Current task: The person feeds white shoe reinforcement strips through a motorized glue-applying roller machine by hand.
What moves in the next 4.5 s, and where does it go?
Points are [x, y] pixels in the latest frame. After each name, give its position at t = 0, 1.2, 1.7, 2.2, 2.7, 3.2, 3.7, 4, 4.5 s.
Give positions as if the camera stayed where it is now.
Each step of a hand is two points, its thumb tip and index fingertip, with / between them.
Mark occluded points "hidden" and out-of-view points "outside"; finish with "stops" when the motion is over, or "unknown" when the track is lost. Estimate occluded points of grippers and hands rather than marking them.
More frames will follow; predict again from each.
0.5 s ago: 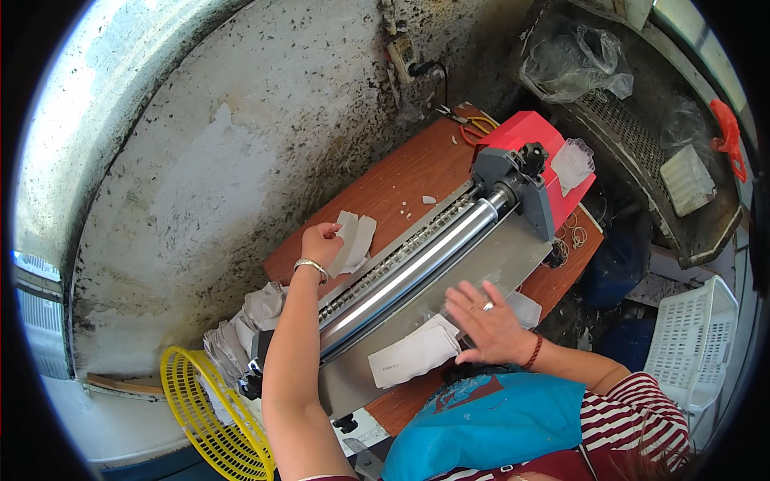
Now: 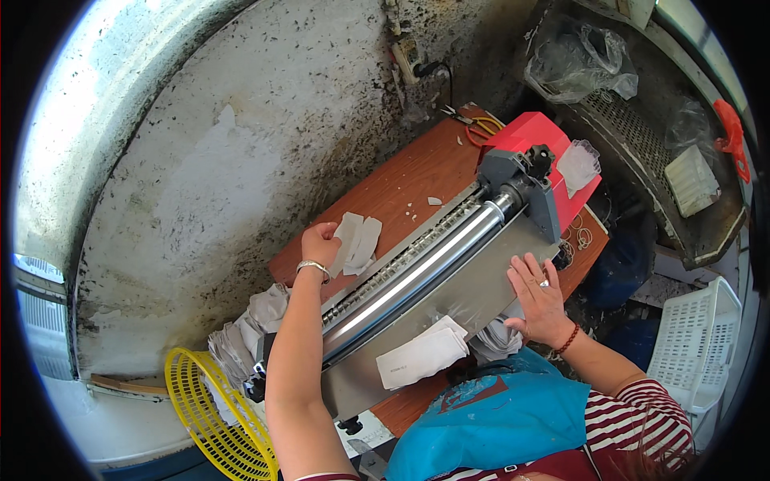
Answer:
white reinforcement strip: [421, 357] [420, 354] [441, 321] [405, 251] [354, 234] [355, 230] hidden hidden hidden
white reinforcement strip: hidden hidden [419, 355] [419, 355] [421, 356] [455, 281] [359, 227] [354, 224] hidden
white reinforcement strip: hidden hidden hidden hidden hidden [425, 353] [433, 346] [452, 310] [401, 244]
left hand: [336, 238]/[339, 227] [372, 249]/[375, 236] [390, 260]/[394, 249] [386, 250]/[388, 242] [352, 262]/[353, 250] [409, 256]/[407, 251] [350, 233]/[346, 221] [389, 253]/[383, 252] [386, 254]/[385, 242]
right hand: [495, 332]/[506, 279] [445, 369]/[439, 357] [471, 323]/[469, 314] [454, 359]/[446, 344] [457, 358]/[450, 352] [469, 312]/[464, 300] [465, 345]/[459, 335] [486, 311]/[481, 298] [457, 360]/[447, 352]

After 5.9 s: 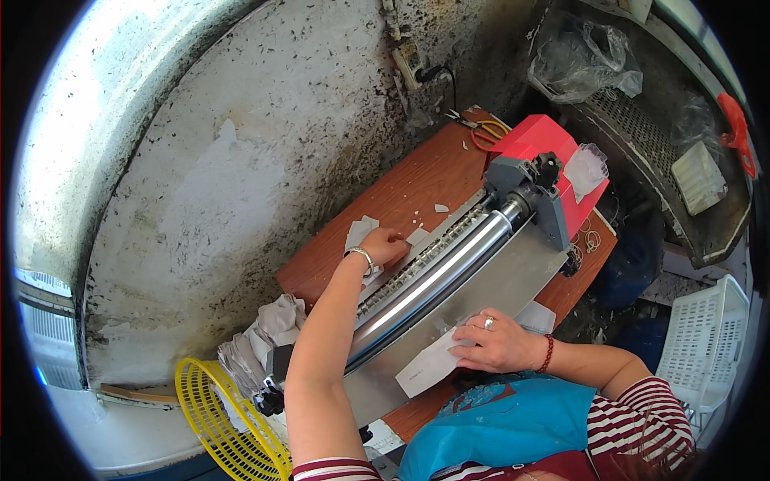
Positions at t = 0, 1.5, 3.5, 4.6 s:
white reinforcement strip: [417, 239] [417, 239] [353, 254] [355, 242]
left hand: [404, 243]/[402, 244] [361, 258]/[359, 254] [350, 237]/[358, 239] [393, 249]/[398, 241]

